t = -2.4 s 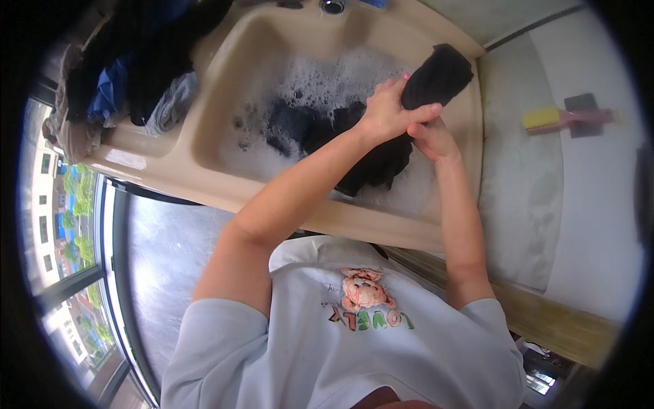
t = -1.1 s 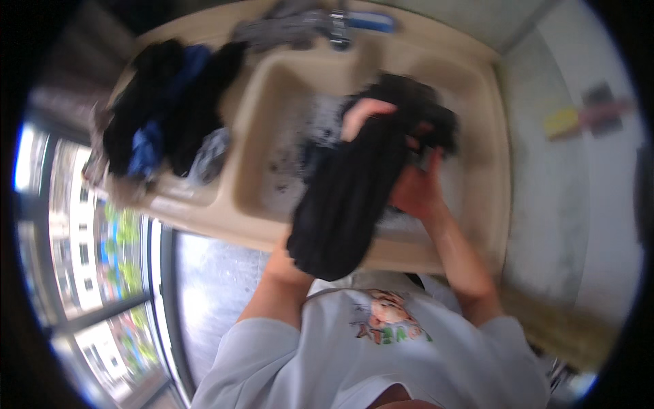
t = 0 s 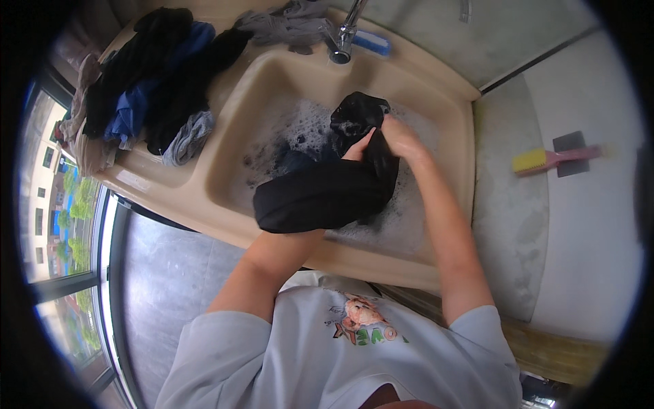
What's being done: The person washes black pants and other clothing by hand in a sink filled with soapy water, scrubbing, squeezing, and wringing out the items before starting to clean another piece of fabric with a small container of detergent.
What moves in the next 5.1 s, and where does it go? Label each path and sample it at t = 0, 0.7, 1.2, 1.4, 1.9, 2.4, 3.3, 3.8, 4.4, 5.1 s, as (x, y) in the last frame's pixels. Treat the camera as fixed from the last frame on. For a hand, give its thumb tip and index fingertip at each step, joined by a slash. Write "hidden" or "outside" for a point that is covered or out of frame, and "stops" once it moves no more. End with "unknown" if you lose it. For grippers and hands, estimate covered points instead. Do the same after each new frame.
black pants: (342, 184) (364, 200) (347, 184) (339, 193) (346, 196) (337, 190) (338, 180) (313, 194) (398, 127) (388, 135)
left hand: (375, 133)/(386, 134) (401, 180)/(403, 179) (388, 163)/(392, 157) (394, 148)/(397, 154) (393, 156)/(406, 159) (387, 164)/(379, 141) (380, 157)/(371, 137) (373, 151)/(358, 123) (347, 100)/(363, 97) (432, 193)/(435, 174)
right hand: (382, 127)/(386, 124) (426, 118)/(411, 107) (404, 134)/(408, 135) (373, 131)/(387, 127) (441, 120)/(396, 101) (376, 131)/(381, 131) (356, 121)/(360, 117) (312, 225)/(300, 175) (462, 115)/(456, 108) (394, 114)/(375, 107)

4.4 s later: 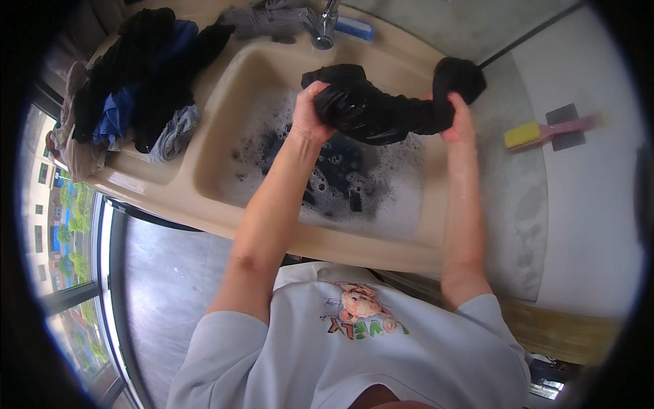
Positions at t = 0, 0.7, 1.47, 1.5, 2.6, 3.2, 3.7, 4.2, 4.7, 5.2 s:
black pants: (383, 110) (374, 118) (364, 146) (363, 147) (130, 51) (164, 34) (136, 36) (154, 26) stops
dark blue-gray garment: (332, 169) (332, 169) (332, 169) (332, 169) (332, 169) (332, 169) (300, 162) (329, 162) (344, 166) (367, 161)
left hand: (327, 84)/(343, 80) (421, 171)/(423, 150) (409, 194)/(420, 180) (409, 194)/(420, 179) (112, 73)/(91, 62) (103, 68)/(103, 62) (86, 56)/(86, 59) (81, 35)/(81, 22) (276, 144)/(260, 138) (354, 192)/(360, 177)
right hand: (447, 92)/(440, 85) (376, 94)/(357, 89) (332, 129)/(332, 108) (332, 131)/(332, 109) (161, 30)/outside (208, 42)/(224, 31) (311, 161)/(326, 143) (356, 164)/(363, 162) (380, 171)/(385, 158) (363, 150)/(364, 144)

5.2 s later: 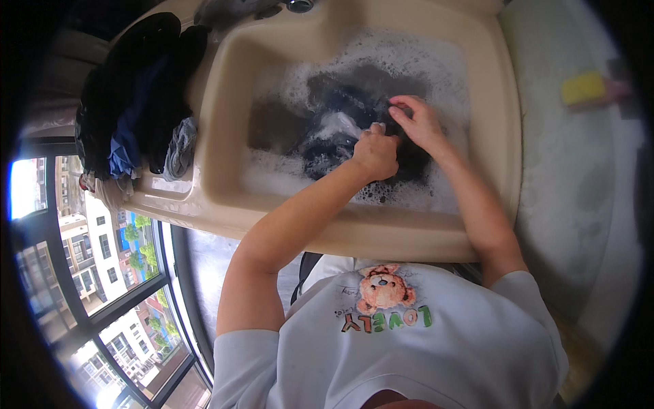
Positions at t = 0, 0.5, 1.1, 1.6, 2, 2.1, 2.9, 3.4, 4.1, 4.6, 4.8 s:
white socks: (376, 129) (336, 114) (354, 93) (358, 95) (371, 94) (370, 91) (366, 98) (374, 101) (384, 91) (341, 104) (349, 109)
left hand: (389, 160)/(395, 142) (321, 109)/(325, 99) (295, 117)/(278, 107) (324, 114)/(326, 102) (316, 115)/(313, 102) (312, 103)/(308, 94) (311, 61)/(321, 59) (370, 100)/(367, 87) (353, 87)/(354, 81) (335, 87)/(344, 98) (334, 80)/(348, 80)
right hand: (392, 112)/(393, 103) (376, 120)/(374, 111) (386, 103)/(384, 108) (395, 107)/(390, 102) (396, 107)/(394, 102) (400, 104)/(396, 99) (398, 82)/(381, 92) (388, 105)/(375, 90) (404, 88)/(402, 84) (304, 133)/(308, 130) (336, 70)/(340, 78)

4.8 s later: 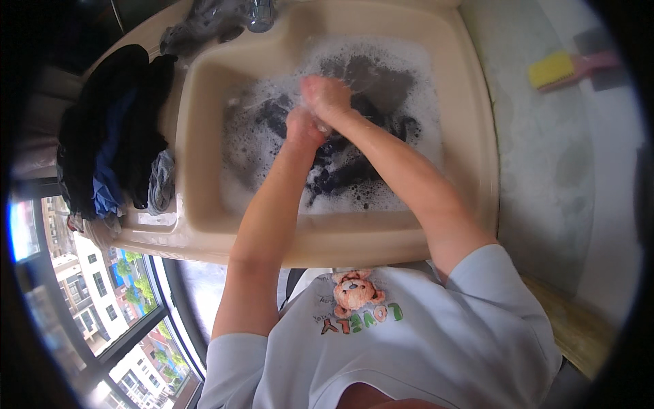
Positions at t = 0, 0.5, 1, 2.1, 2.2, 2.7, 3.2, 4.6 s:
white socks: (319, 121) (332, 82) (307, 113) (295, 122) (287, 137) (334, 88) (321, 113) (352, 107)
left hand: (300, 94)/(314, 92) (291, 86)/(299, 93) (296, 101)/(309, 102) (291, 106)/(307, 98) (287, 115)/(300, 110) (303, 96)/(303, 92) (326, 95)/(340, 97) (375, 110)/(365, 113)
right hand: (301, 84)/(305, 92) (356, 82)/(368, 81) (278, 155)/(284, 150) (286, 120)/(286, 112) (273, 129)/(273, 121) (366, 102)/(361, 88) (340, 138)/(318, 133) (355, 72)/(351, 74)

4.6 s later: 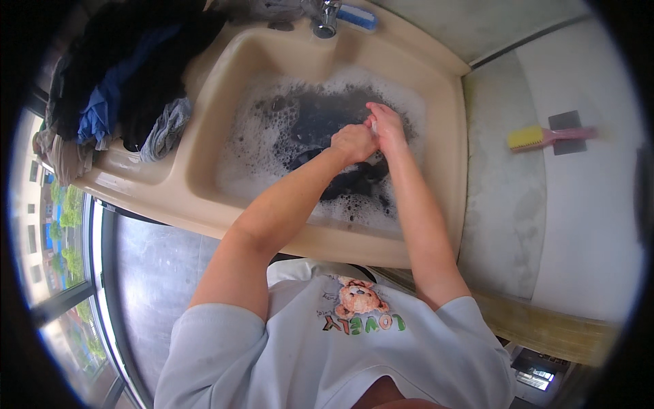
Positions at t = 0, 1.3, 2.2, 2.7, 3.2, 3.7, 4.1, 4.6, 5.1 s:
white socks: (372, 129) (358, 136) (205, 145) (132, 159) stops
dark blue-gray garment: (353, 176) (353, 176) (346, 155) (375, 173) stops
navy and brown underwear: hidden hidden hidden hidden (293, 171) (291, 170) (302, 160) (317, 133) (328, 130)
left hand: (378, 139)/(367, 140) (344, 146)/(338, 139) (167, 138)/(170, 124) (259, 174)/(257, 165) (287, 167)/(287, 157) (304, 171)/(303, 158) (311, 149)/(308, 150) (292, 118)/(292, 109) (273, 124)/(276, 110)
right hand: (372, 104)/(366, 104) (361, 122)/(357, 123) (363, 192)/(363, 186) (388, 183)/(383, 178) (375, 164)/(371, 160) (357, 166)/(358, 168) (384, 152)/(383, 154) (349, 131)/(345, 135) (384, 123)/(382, 127)

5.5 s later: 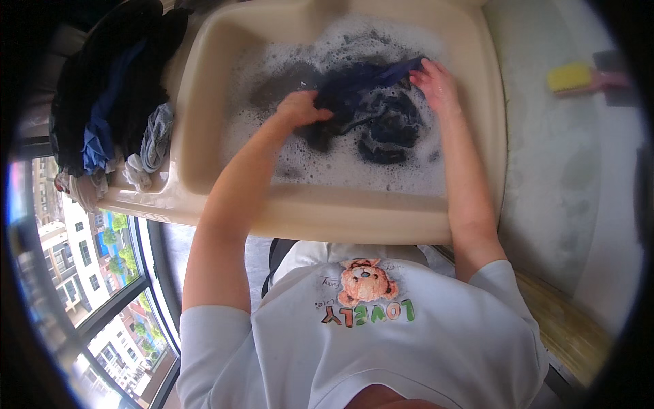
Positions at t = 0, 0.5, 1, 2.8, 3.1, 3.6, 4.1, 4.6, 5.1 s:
navy and brown underwear: (353, 90) (353, 89) (340, 88) (342, 102) (347, 93) (332, 92) (357, 102) (357, 95) (348, 92)
left hand: (323, 111)/(318, 94) (321, 84)/(321, 83) (317, 72)/(321, 68) (317, 106)/(314, 107) (337, 99)/(343, 95) (293, 96)/(291, 93) (350, 102)/(360, 84) (345, 90)/(352, 74) (347, 78)/(359, 71)
right hand: (423, 61)/(422, 63) (417, 66)/(424, 65) (369, 91)/(357, 86) (381, 88)/(385, 87) (373, 83)/(373, 77) (376, 91)/(378, 90) (366, 80)/(360, 81) (367, 82)/(364, 74) (353, 47)/(337, 65)

